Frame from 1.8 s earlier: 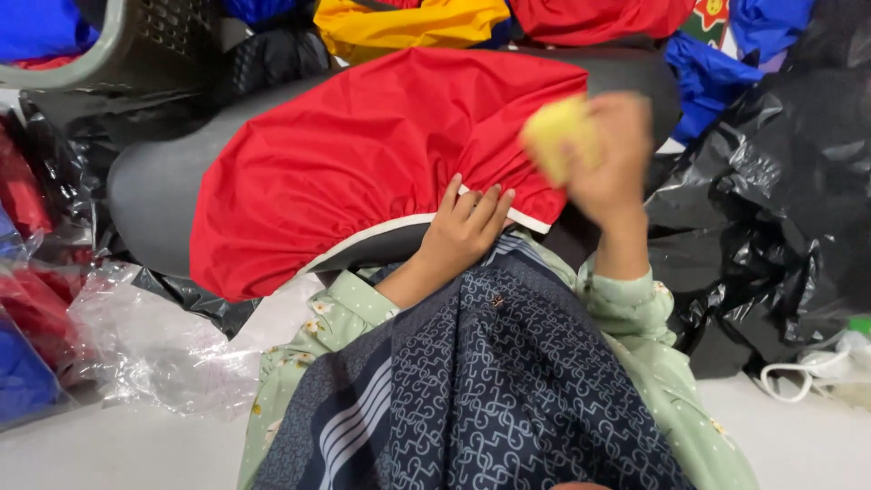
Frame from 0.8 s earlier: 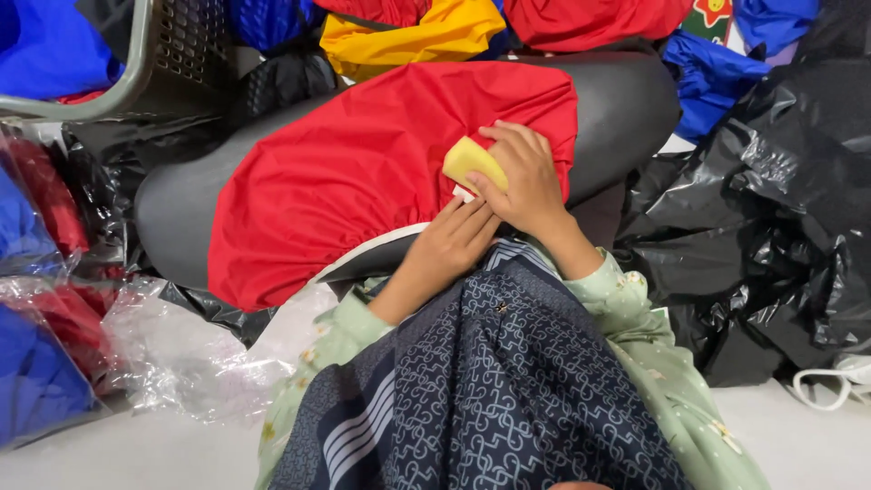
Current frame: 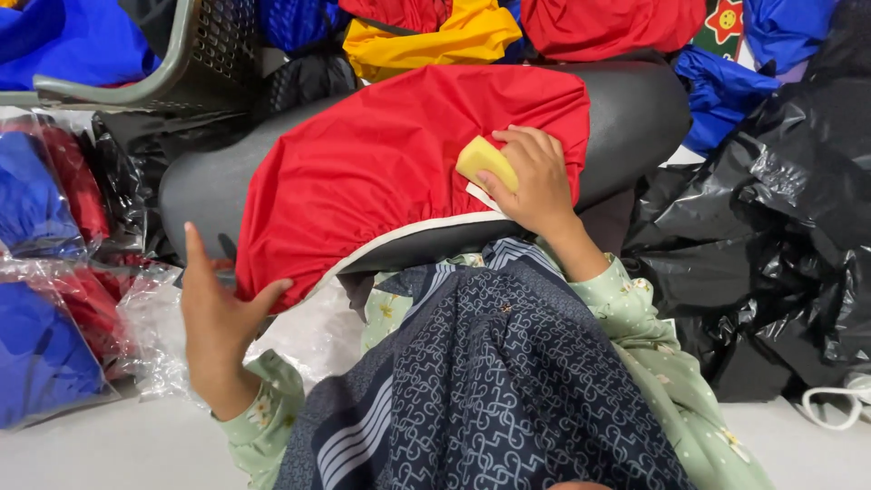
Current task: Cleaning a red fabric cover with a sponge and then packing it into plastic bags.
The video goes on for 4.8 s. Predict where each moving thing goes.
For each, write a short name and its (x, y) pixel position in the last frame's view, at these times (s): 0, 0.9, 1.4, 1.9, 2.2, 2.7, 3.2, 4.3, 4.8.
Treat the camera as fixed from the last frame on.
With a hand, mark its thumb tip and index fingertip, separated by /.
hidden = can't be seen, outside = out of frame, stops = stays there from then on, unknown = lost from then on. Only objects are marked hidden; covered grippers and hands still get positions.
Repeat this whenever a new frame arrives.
red fabric cover with white trim: (406, 163) (430, 138) (425, 140) (451, 130) (447, 127) (433, 122) (446, 136) (444, 143) (421, 143)
yellow sponge: (487, 165) (483, 162) (498, 149) (320, 127) (377, 209) (413, 189) (456, 180) (558, 222) (452, 226)
left hand: (295, 285)/(185, 228) (464, 184)/(446, 147) (487, 225)/(483, 180) (489, 221)/(465, 206) (487, 225)/(471, 186) (480, 222)/(469, 189) (487, 223)/(466, 196) (485, 228)/(485, 193) (476, 236)/(473, 219)
right hand: (476, 173)/(503, 163) (471, 169)/(498, 160) (495, 161)/(510, 150) (324, 137)/(347, 113) (377, 214)/(396, 200) (413, 201)/(413, 178) (452, 190)/(473, 178) (558, 226)/(566, 224) (450, 229)/(449, 216)

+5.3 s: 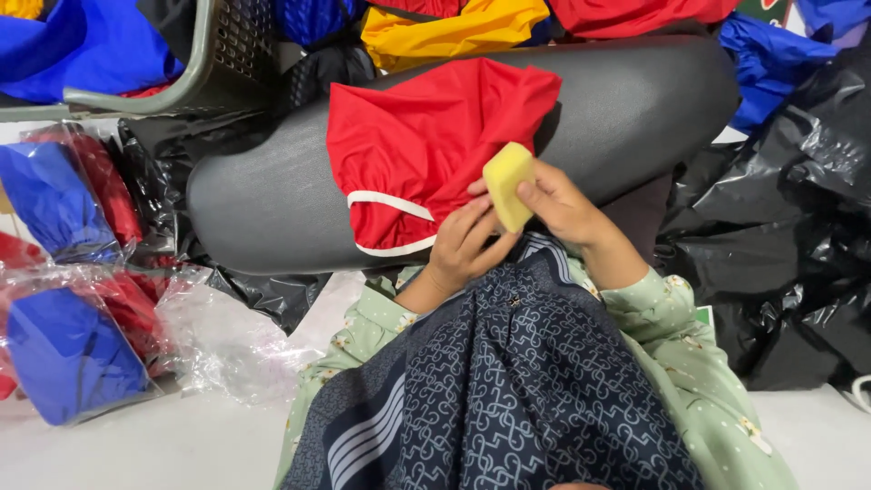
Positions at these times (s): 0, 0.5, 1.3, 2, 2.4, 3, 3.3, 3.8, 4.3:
yellow sponge: (509, 185) (515, 121) (491, 117) (561, 110) (553, 126) (474, 204) (511, 147) (439, 243) (442, 237)
left hand: (513, 239)/(521, 230) (496, 220)/(490, 211) (491, 234)/(466, 192) (491, 232)/(473, 191) (490, 238)/(473, 194) (480, 228)/(463, 217) (488, 236)/(473, 194) (468, 224)/(463, 198) (461, 214)/(461, 189)
right hand: (506, 178)/(488, 186) (521, 120)/(522, 119) (502, 122)/(520, 120) (547, 120)/(582, 133) (534, 138)/(572, 144) (464, 214)/(494, 215) (517, 151)/(532, 146) (430, 254)/(451, 235) (428, 247)/(452, 227)

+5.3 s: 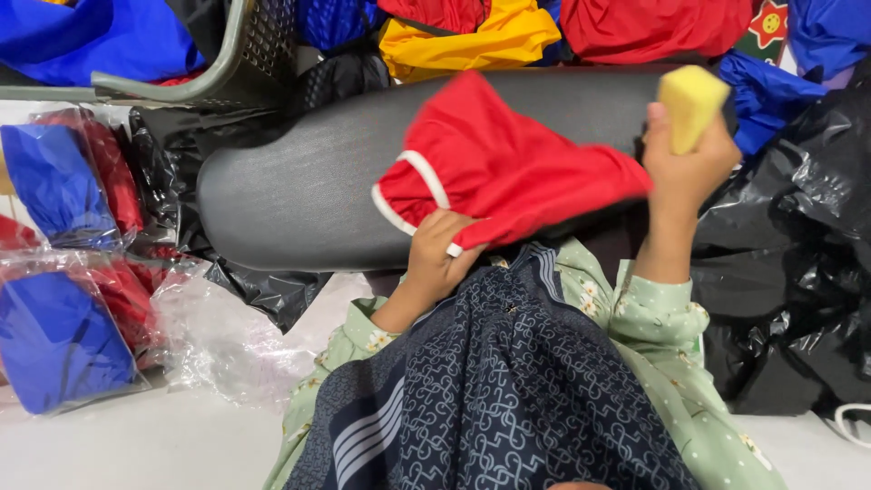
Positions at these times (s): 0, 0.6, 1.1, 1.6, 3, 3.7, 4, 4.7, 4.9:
red fabric cover with white trim: (497, 166) (518, 155) (497, 167) (513, 163) (515, 145) (519, 132) (504, 159) (520, 130) (509, 153)
yellow sponge: (691, 105) (474, 186) (576, 119) (619, 126) (497, 212) (482, 159) (546, 120) (479, 168) (559, 71)
left hand: (485, 241)/(483, 225) (464, 200)/(440, 161) (452, 188)/(417, 157) (459, 192)/(434, 183) (499, 225)/(503, 219) (516, 236)/(514, 235) stops
right hand: (656, 103)/(676, 113) (469, 203)/(486, 182) (557, 136)/(592, 140) (606, 144)/(641, 151) (504, 230)/(522, 201) (491, 168)/(508, 158) (546, 126)/(570, 123) (480, 175)/(503, 156) (545, 81)/(580, 84)

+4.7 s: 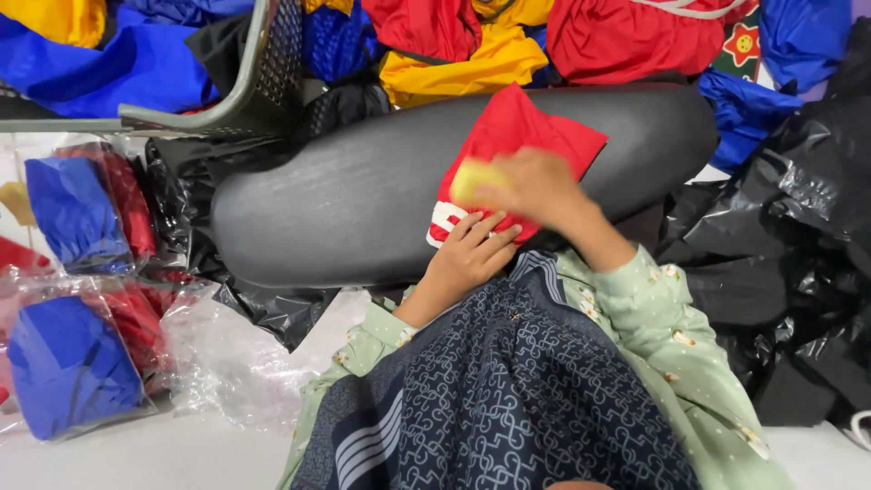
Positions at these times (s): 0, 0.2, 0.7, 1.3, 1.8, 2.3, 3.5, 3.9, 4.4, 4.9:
red fabric cover with white trim: (514, 147) (506, 168) (509, 170) (502, 156) (506, 152) (502, 161) (508, 167) (517, 155) (520, 161) (502, 199)
yellow sponge: (478, 184) (548, 92) (548, 96) (512, 165) (522, 182) (518, 157) (552, 156) (474, 193) (511, 204) (514, 190)
left hand: (515, 244)/(514, 247) (515, 245)/(512, 245) (511, 243)/(512, 246) (515, 245)/(513, 244) (512, 243)/(510, 244) (511, 245)/(510, 244) (511, 244)/(512, 243) (511, 244)/(510, 244) (463, 259)/(481, 209) (488, 244)/(501, 204)
right hand: (479, 191)/(500, 172) (536, 102)/(569, 103) (542, 101)/(574, 108) (504, 185)/(535, 170) (506, 208)/(541, 188) (513, 178)/(543, 165) (547, 173)/(580, 169) (478, 203)/(495, 191) (500, 207)/(495, 194) (518, 203)/(505, 199)

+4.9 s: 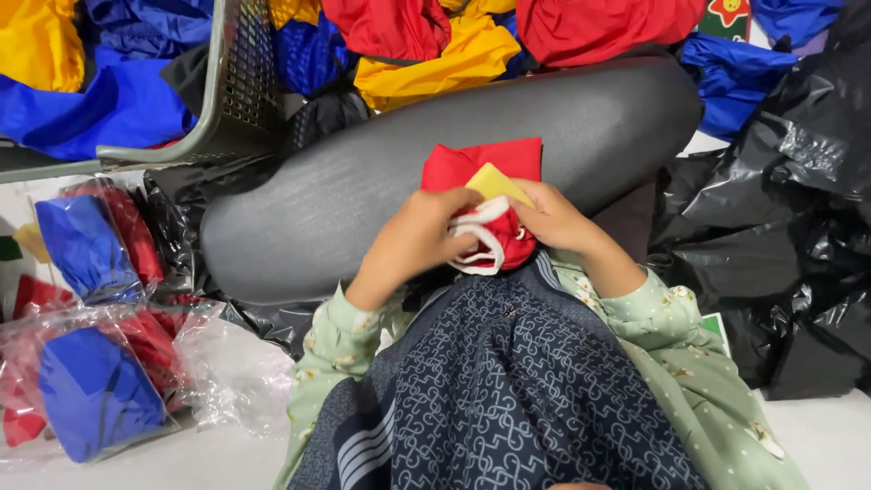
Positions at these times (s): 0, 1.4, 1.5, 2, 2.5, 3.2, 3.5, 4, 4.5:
red fabric cover with white trim: (486, 197) (499, 182) (499, 181) (490, 180) (496, 175) (496, 188) (502, 204) stops
yellow sponge: (498, 186) (494, 150) (493, 147) (488, 150) (529, 137) (562, 167) (556, 124) (531, 122) (559, 151)
left hand: (474, 244)/(484, 203) (513, 196)/(476, 134) (514, 195)/(478, 135) (506, 190)/(470, 135) (474, 172)/(467, 133) (515, 224)/(516, 216) (501, 238)/(501, 237) stops
right hand: (503, 199)/(490, 196) (490, 159)/(510, 169) (490, 156)/(509, 165) (480, 165)/(508, 136) (528, 145)/(552, 142) (570, 180)/(585, 132) (540, 125)/(573, 117) (523, 134)/(559, 130) (554, 158)/(581, 160)

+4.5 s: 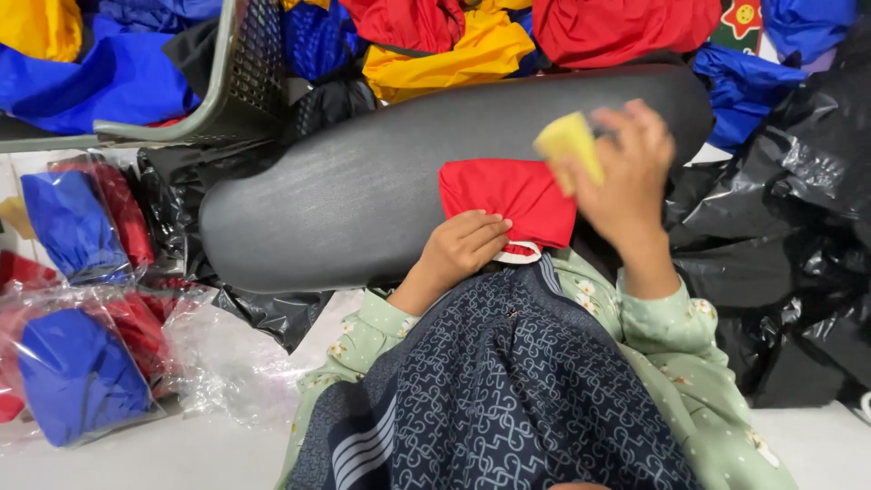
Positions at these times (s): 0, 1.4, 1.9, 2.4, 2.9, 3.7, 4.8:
red fabric cover with white trim: (509, 204) (506, 205) (501, 186) (502, 183) (502, 184) (507, 185) (505, 170)
yellow sponge: (570, 151) (639, 171) stops
clear plastic bag: hidden hidden hidden (251, 360) (245, 356) (337, 199) (358, 203)
left hand: (511, 233)/(509, 235) (489, 278)/(501, 270) (331, 313)/(316, 296) (331, 334)/(271, 333) (289, 352)/(269, 345) (407, 249)/(340, 177) (280, 201)/(213, 185)
right hand: (566, 158)/(593, 162) (502, 250)/(477, 200) (493, 213)/(477, 182) (484, 205)/(474, 175) (487, 201)/(476, 175) (505, 209)/(480, 178) (499, 181)/(483, 159)

